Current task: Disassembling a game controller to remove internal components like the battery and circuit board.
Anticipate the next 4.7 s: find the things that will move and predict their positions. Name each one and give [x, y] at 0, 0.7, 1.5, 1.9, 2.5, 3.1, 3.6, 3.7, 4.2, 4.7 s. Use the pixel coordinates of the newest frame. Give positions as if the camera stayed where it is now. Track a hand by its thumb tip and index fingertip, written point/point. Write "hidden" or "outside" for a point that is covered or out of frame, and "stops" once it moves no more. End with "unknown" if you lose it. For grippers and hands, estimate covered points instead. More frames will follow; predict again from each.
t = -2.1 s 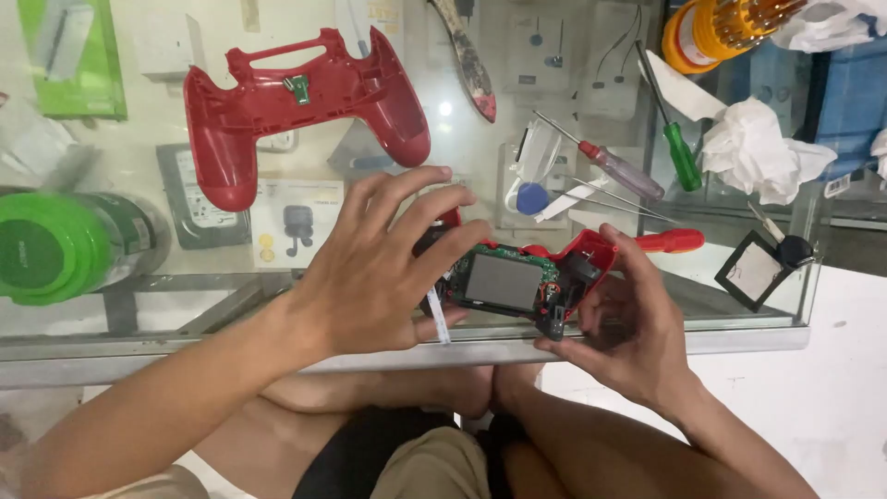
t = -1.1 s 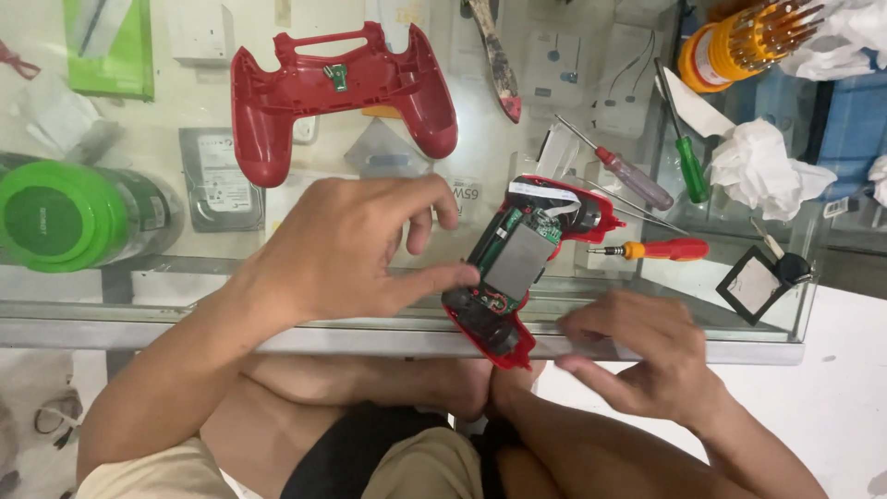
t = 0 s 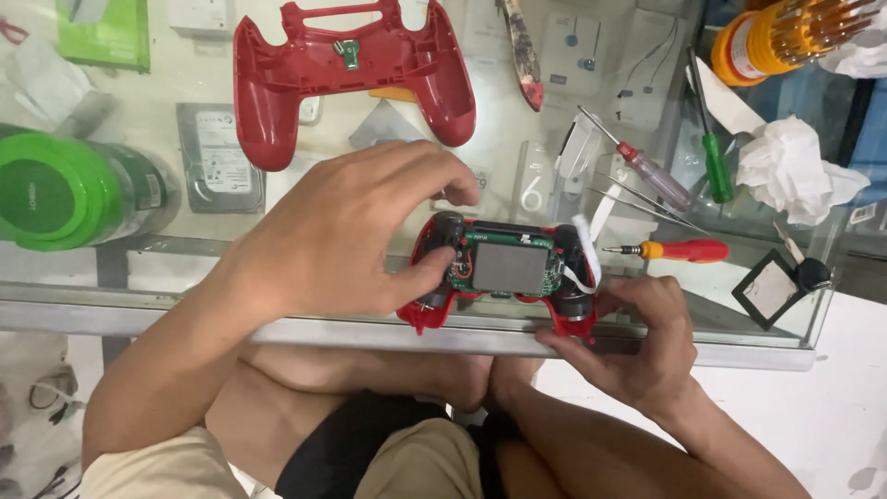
opened red controller body with circuit board: [504, 270] [508, 266] [508, 266] [508, 266] [508, 266] [524, 250] [524, 249] [525, 248] [540, 247] [554, 265]
gray battery in black tray: [509, 269] [522, 255] [516, 255] [511, 251] [521, 245] hidden hidden hidden hidden hidden
white ribbon cable with blue tip: [586, 252] [591, 245] [591, 245] [591, 245] [591, 245] [577, 256] [610, 262] [610, 263] [604, 253] [605, 255]
left hand: [439, 251]/[462, 208] [537, 185]/[559, 166] [561, 228]/[549, 213] [557, 231]/[547, 213] [556, 286]/[600, 161] [505, 243]/[510, 233] [495, 236]/[502, 238] [501, 240]/[515, 227] [505, 242]/[512, 222] [510, 291]/[529, 219]
right hand: [539, 338]/[612, 295] [638, 356]/[636, 303] [671, 320]/[667, 291] [650, 312]/[644, 297] [649, 310]/[646, 301] [611, 280]/[616, 272] [635, 287]/[639, 278] stops

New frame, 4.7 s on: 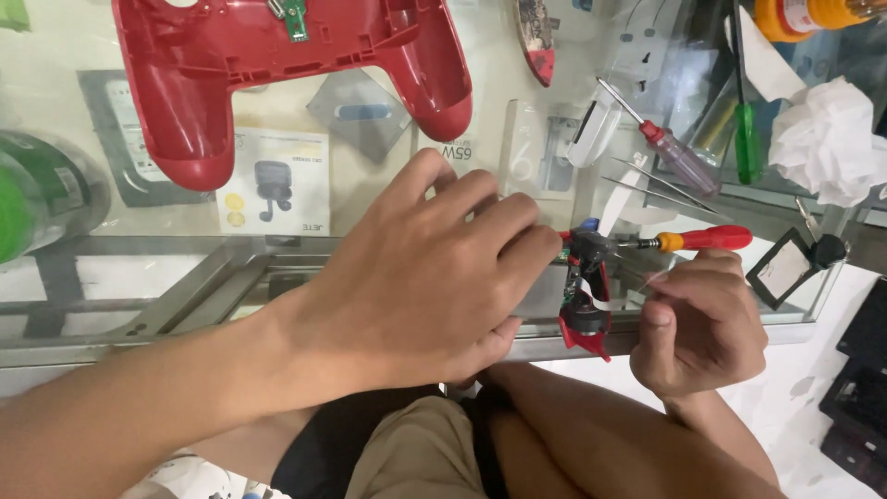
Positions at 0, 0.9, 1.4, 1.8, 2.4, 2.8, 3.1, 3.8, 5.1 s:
opened red controller body with circuit board: [577, 297] [472, 293] [523, 298] [538, 304] [526, 319] [529, 319] [525, 317] [511, 318] [528, 327]
gray battery in black tray: hidden [473, 285] [481, 299] [502, 305] [497, 320] [501, 320] [494, 320] [480, 313] [485, 313]
left hand: [517, 315]/[540, 233] [453, 197]/[450, 205] [480, 340]/[510, 221] [479, 304]/[521, 231] [491, 278]/[491, 252] [489, 283]/[504, 247] [485, 270]/[502, 242] [473, 273]/[471, 258] [485, 288]/[471, 254]
right hand: [662, 306]/[662, 287] [506, 299]/[526, 241] [518, 307]/[550, 258] [504, 315]/[549, 255] [506, 315]/[546, 270] [514, 319]/[554, 271] [511, 329]/[554, 262] [501, 319]/[530, 262] [475, 326]/[509, 268]

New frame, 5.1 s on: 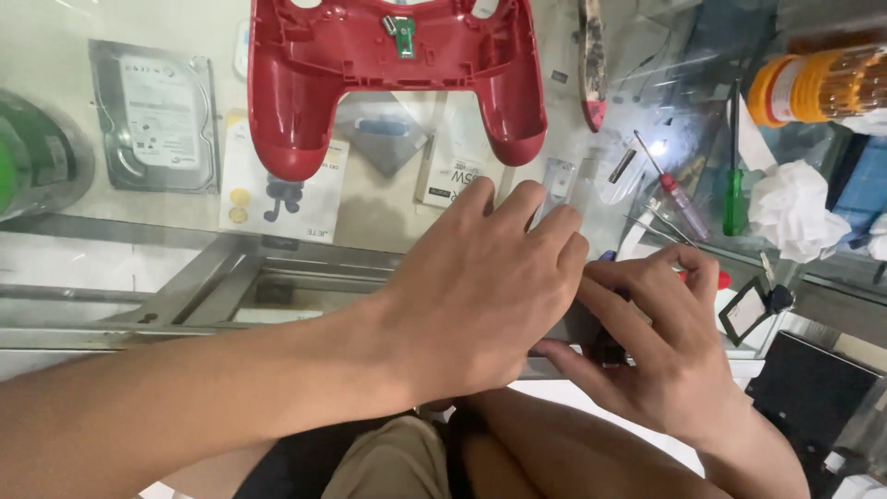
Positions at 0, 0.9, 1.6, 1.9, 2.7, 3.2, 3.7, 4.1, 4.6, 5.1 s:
opened red controller body with circuit board: [604, 344] [594, 340] [606, 312] [611, 296] [611, 313] [586, 330] [581, 336] [583, 337] stops
gray battery in black tray: [575, 327] [572, 331] [576, 321] [584, 310] [584, 313] [580, 322] [579, 337] [583, 336] [585, 341] [588, 341]
left hand: [539, 307]/[535, 274] [523, 279]/[530, 278] [529, 289]/[545, 259] [536, 279]/[542, 266] [556, 274]/[552, 248] [547, 265]/[536, 255] [545, 254]/[531, 265] [537, 255]/[527, 268] [541, 245]/[540, 264] [534, 257]/[531, 274]
right hand: [536, 342]/[573, 290] [545, 346]/[574, 284] [560, 352]/[602, 294] [573, 334]/[596, 286] [571, 328]/[595, 283] [536, 344]/[588, 276] [546, 328]/[593, 296] [556, 321]/[587, 288] [541, 328]/[591, 314] [544, 332]/[581, 285]

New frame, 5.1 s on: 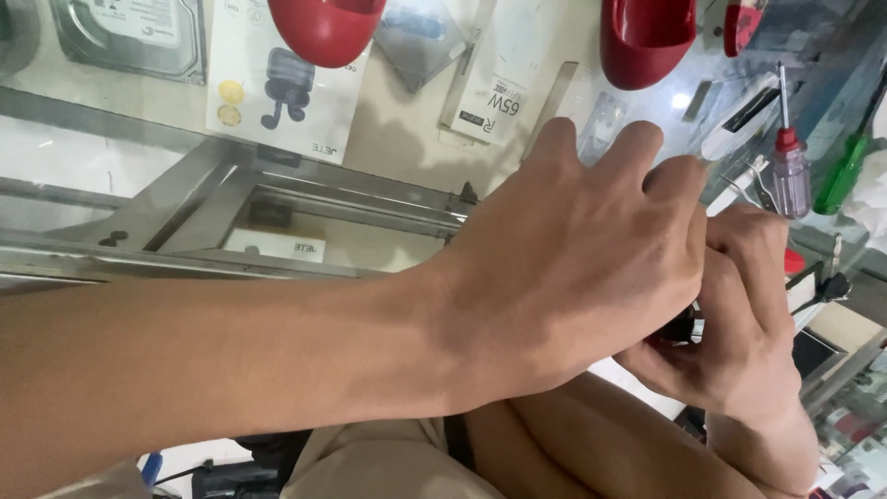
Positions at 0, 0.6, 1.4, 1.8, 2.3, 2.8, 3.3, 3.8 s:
opened red controller body with circuit board: [676, 327] [655, 332] [664, 324] [651, 287] [620, 291] [641, 286] stops
gray battery in black tray: [674, 326] [661, 323] [663, 320] [677, 315] [712, 286] [726, 294] [750, 300] [726, 300]
left hand: [623, 213]/[615, 235] [590, 244]/[628, 230] [589, 243]/[615, 238] [562, 269]/[630, 228] [596, 306]/[614, 257] [713, 314]/[678, 273] [725, 308]/[681, 279] [718, 314]/[680, 279]
right hand: [609, 304]/[668, 255] [603, 299]/[662, 285] [648, 312]/[672, 276] [664, 310]/[689, 291] [721, 298]/[757, 255] [752, 301]/[771, 253] [854, 310]/[790, 258] [772, 320]/[763, 295]

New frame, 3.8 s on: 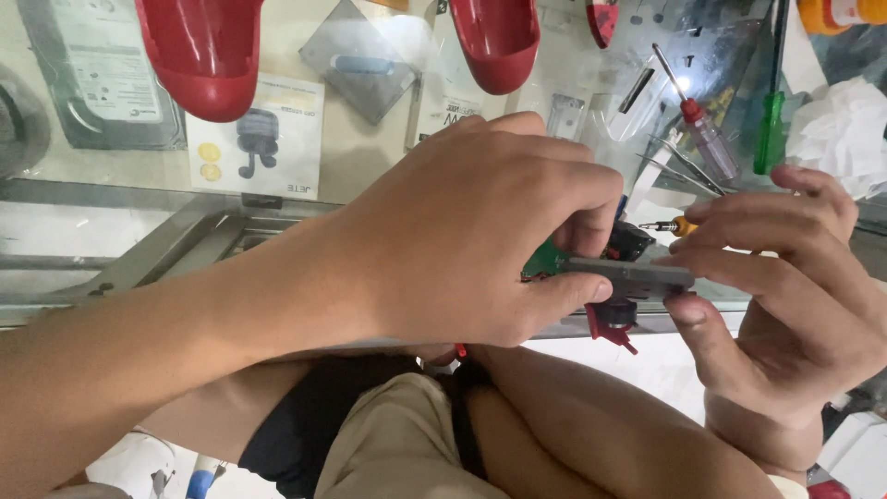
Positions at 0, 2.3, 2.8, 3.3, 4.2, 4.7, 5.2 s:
gray battery in black tray: [626, 277] [623, 311] [626, 315] [632, 317] [584, 233] [527, 215] [515, 230]
left hand: [608, 291]/[567, 264] [600, 357]/[599, 303] [596, 359]/[603, 303] [602, 364]/[622, 297] [563, 286]/[627, 224] [497, 256]/[554, 204] [477, 292]/[525, 201]

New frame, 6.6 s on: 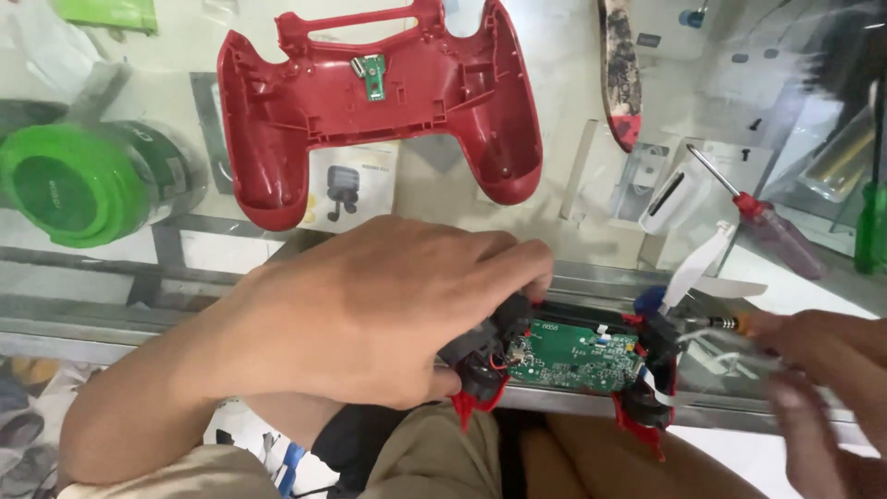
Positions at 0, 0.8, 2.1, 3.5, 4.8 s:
opened red controller body with circuit board: [565, 358] [546, 359] [539, 364] [556, 360] [587, 349]
metal tweezers: [735, 349] [703, 347] [623, 346] [660, 330] [683, 348]
left hand: [429, 370]/[522, 297] [405, 322]/[532, 254] [420, 321]/[489, 292] [458, 409]/[528, 263] [532, 369]/[559, 269]
right hand: [777, 380]/[761, 311] [709, 322]/[578, 330] [628, 316]/[506, 317] [752, 279]/[580, 315] [577, 349]/[540, 342]

